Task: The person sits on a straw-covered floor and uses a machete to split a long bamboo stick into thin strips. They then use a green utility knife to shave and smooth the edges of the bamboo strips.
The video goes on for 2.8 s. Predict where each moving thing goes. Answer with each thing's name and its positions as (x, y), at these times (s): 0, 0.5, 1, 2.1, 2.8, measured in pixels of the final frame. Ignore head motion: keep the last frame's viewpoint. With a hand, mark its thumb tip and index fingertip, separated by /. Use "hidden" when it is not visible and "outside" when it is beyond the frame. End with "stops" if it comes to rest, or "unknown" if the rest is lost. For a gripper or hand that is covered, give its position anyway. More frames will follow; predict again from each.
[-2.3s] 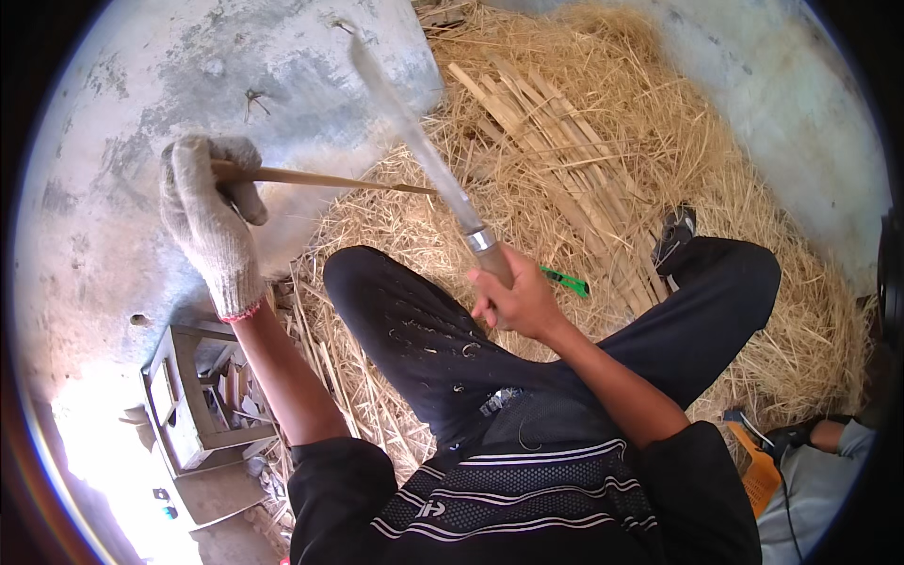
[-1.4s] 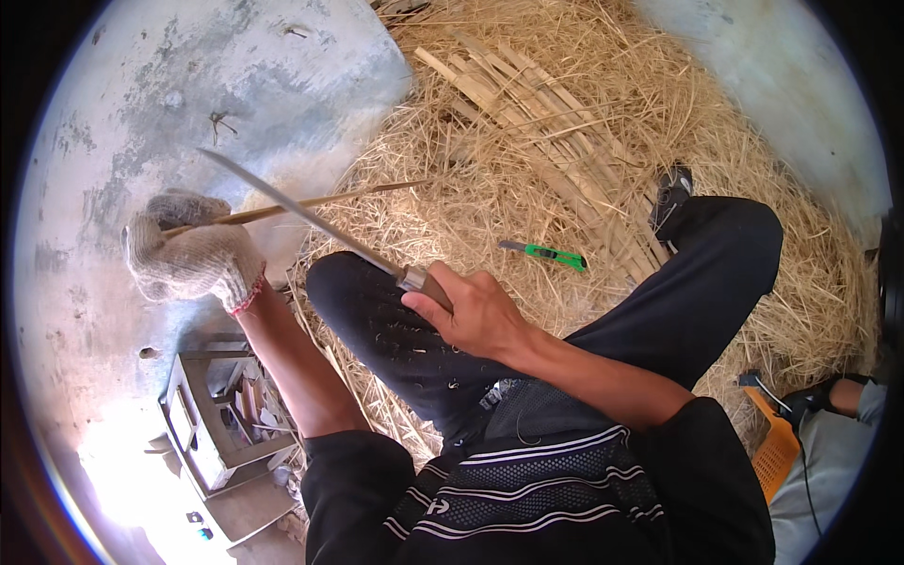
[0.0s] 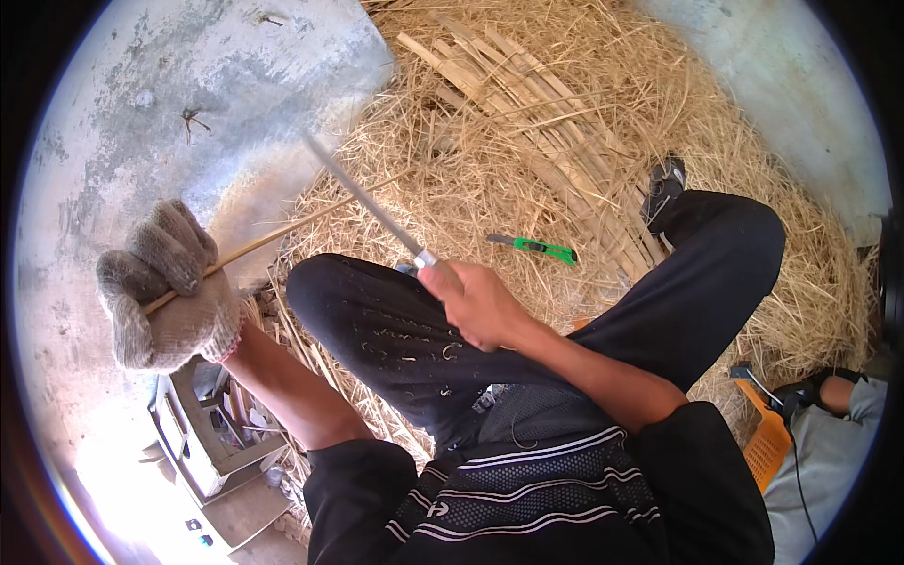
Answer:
machete with wooden handle: (391, 226) (330, 254) (404, 218) (415, 185) (400, 209)
long thin bamboo strip: (280, 233) (265, 227) (260, 219) (250, 202) (269, 188)
left hand: (125, 295)/(155, 300) (122, 287)/(148, 302) (118, 266)/(146, 279) (95, 226)/(130, 234) (93, 214)/(124, 212)
right hand: (422, 269)/(439, 296) (397, 317)/(427, 301) (423, 260)/(447, 279) (444, 248)/(462, 260) (426, 252)/(437, 283)

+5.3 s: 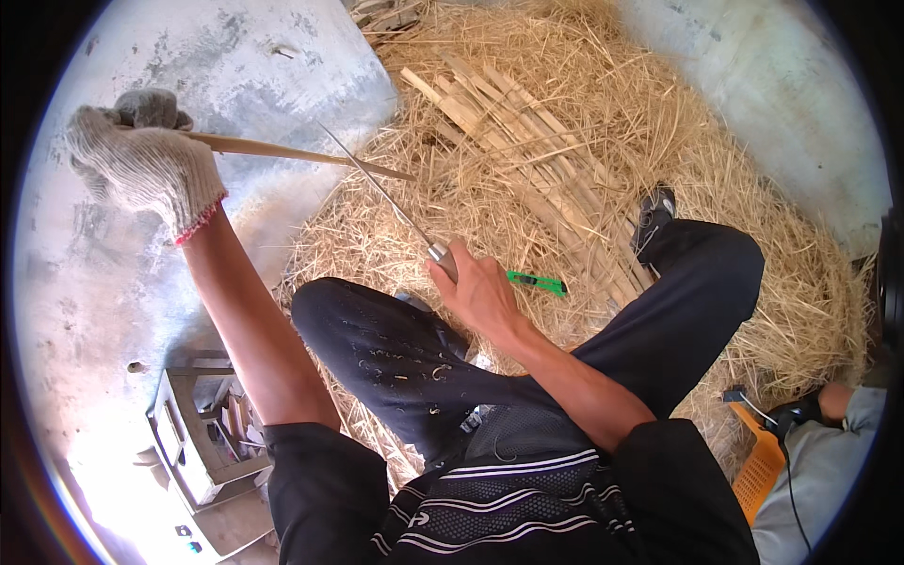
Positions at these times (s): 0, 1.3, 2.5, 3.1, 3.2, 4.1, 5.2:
machete with wooden handle: (403, 215) (444, 213) (470, 224) (485, 234) (492, 235) (492, 235) (523, 259)
long thin bamboo strip: (290, 153) (289, 149) (277, 159) (141, 172) (152, 176) (187, 127) (146, 398)
left hand: (106, 103)/(121, 134) (109, 97)/(126, 136) (84, 150)/(100, 169) unknown
right hand: (431, 265)/(452, 259) (453, 239)/(469, 243) (474, 247)/(489, 247) (499, 236)/(514, 253) (522, 187)/(517, 212) (374, 228)/(384, 213) (513, 224)/(521, 213)

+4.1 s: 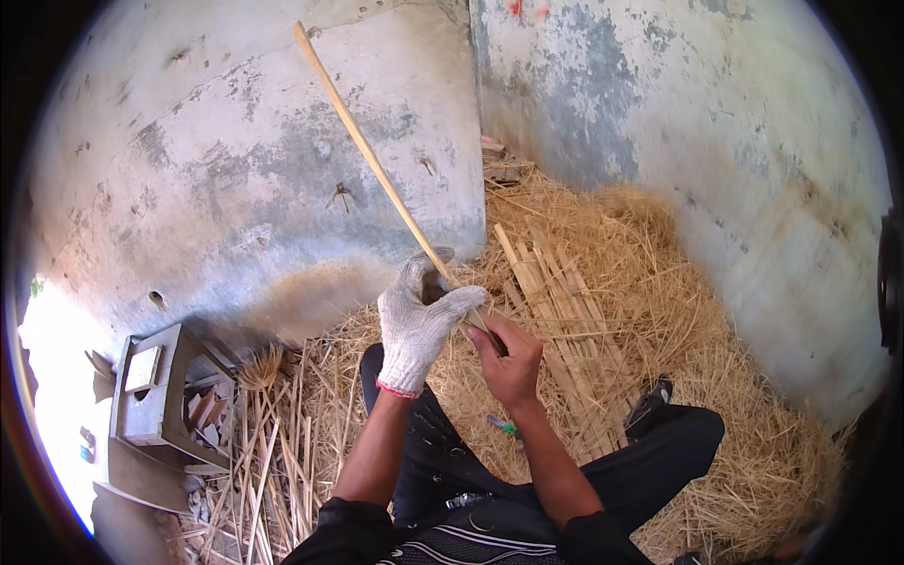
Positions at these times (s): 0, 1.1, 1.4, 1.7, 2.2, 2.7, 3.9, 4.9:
machete with wooden handle: (490, 268) (534, 408) (499, 384) (508, 380) (542, 272) (551, 275) (456, 367) (514, 326)
long thin bamboo strip: (395, 198) (300, 325) (268, 379) (411, 302) (419, 351) (400, 349) (433, 384) (479, 421)
right hand: (473, 329)/(481, 323) (537, 378)/(546, 372) (508, 420)/(527, 417) (520, 416)/(532, 417) (579, 330)/(593, 331) (571, 358)/(581, 361) (515, 421)/(512, 402) (562, 372)/(568, 357)

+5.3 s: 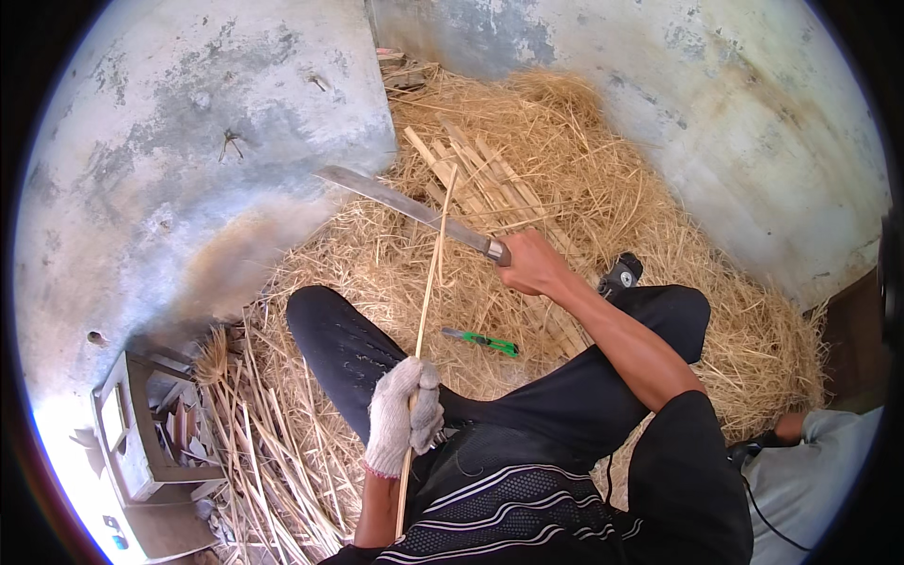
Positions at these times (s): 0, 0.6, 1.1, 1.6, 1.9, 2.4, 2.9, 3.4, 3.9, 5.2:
machete with wooden handle: (442, 223) (560, 143) (441, 198) (514, 142) (532, 161) (401, 331) (501, 174) (427, 258) (403, 328) (391, 365)
long thin bamboo strip: (420, 346) (454, 354) (380, 328) (455, 364) (374, 344) (389, 335) (382, 338) (396, 352) (363, 333) (401, 315)
left hand: (414, 361)/(428, 384) (426, 421)/(437, 440) (378, 360)/(405, 375) (418, 425)/(425, 459) (355, 394)/(368, 433) (371, 372)/(381, 415) (367, 387)/(377, 428) (383, 388)/(391, 432) (371, 379)/(389, 400) (401, 389)/(427, 397)
right hand: (509, 267)/(501, 262) (571, 190)/(577, 195) (515, 254)/(521, 248) (527, 184)/(534, 189) (552, 197)/(549, 203) (494, 315)/(490, 299) (538, 232)/(538, 225) (504, 277)/(508, 270) (500, 311)/(496, 304) (486, 340)/(485, 329)

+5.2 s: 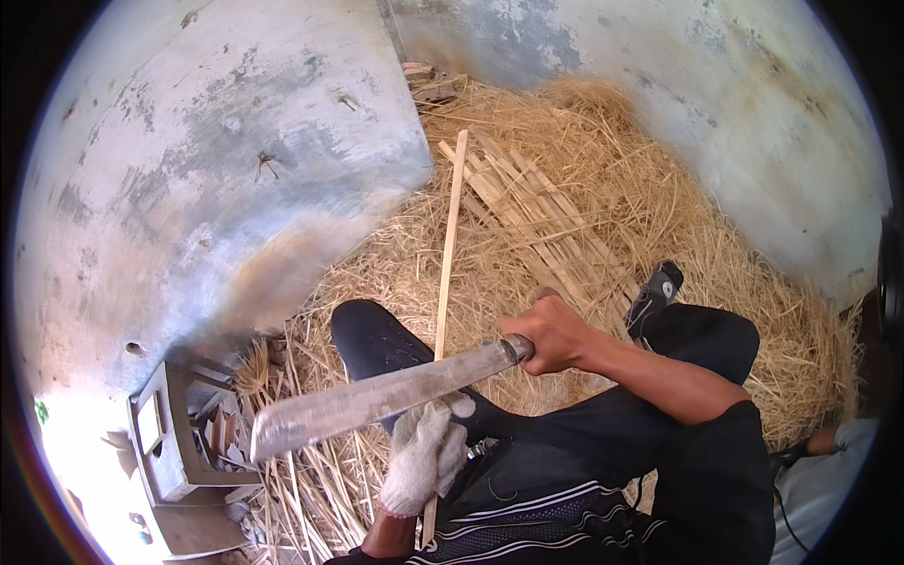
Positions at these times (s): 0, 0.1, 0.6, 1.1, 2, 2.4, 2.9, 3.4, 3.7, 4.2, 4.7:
machete with wooden handle: (431, 379) (431, 375) (557, 134) (462, 195) (411, 254) (575, 147) (418, 342) (531, 129) (533, 114) (437, 343) (604, 129)
long thin bamboo strip: (441, 332) (437, 335) (444, 338) (470, 321) (439, 330) (410, 343) (424, 336) (448, 361) (428, 345) (436, 324) (405, 346)
left hand: (439, 403)/(464, 411) (437, 399)/(459, 410) (442, 414)/(456, 421) (471, 381)/(484, 370) (436, 344)/(449, 377) (394, 361)/(407, 397) (405, 363)/(415, 407) (424, 398)/(433, 446) (408, 368)/(417, 416) (417, 360)/(415, 408) (403, 402)/(421, 439)
right hand: (526, 355)/(524, 344) (520, 348)/(521, 336) (545, 223)/(554, 236) (476, 320)/(481, 321) (514, 264)/(516, 254) (580, 192)/(586, 196) (524, 332)/(525, 317) (553, 181)/(561, 190) (565, 188)/(580, 193) (540, 323)/(541, 309) (602, 171)/(605, 181)

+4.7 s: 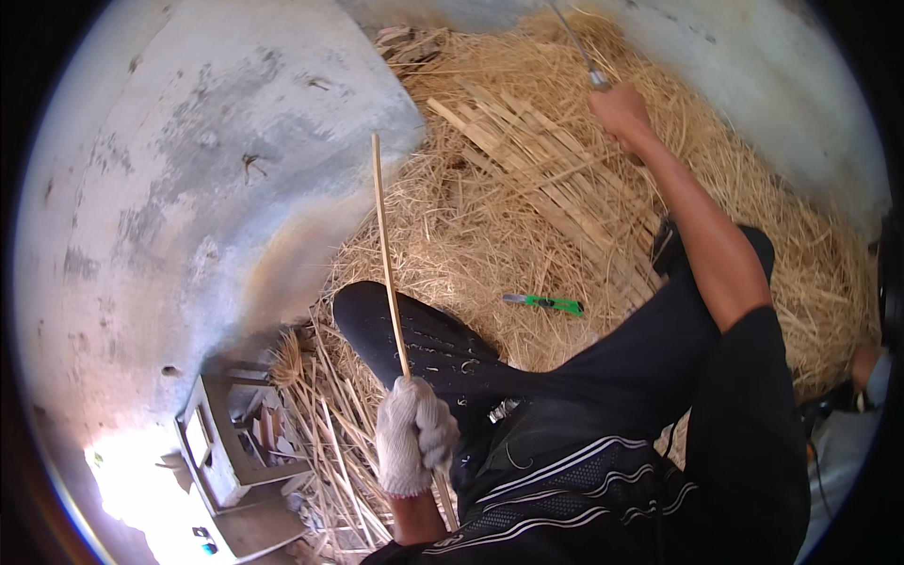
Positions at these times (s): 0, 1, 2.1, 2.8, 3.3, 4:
machete with wooden handle: (582, 54) (404, 292) (396, 244) (403, 227) outside (412, 259)
long thin bamboo strip: (395, 325) (407, 304) (419, 314) (424, 307) (378, 348) (415, 336)
left hand: (402, 383)/(426, 419) (415, 339)/(435, 371) (412, 336)/(441, 314) (406, 311)/(430, 368) (370, 360)/(412, 384) (405, 345)/(428, 383)
right hand: (590, 99)/(595, 109) (499, 240)/(505, 228) (504, 228)/(498, 218) (508, 198)/(511, 186) (616, 30)/(623, 40) (523, 227)/(522, 215)

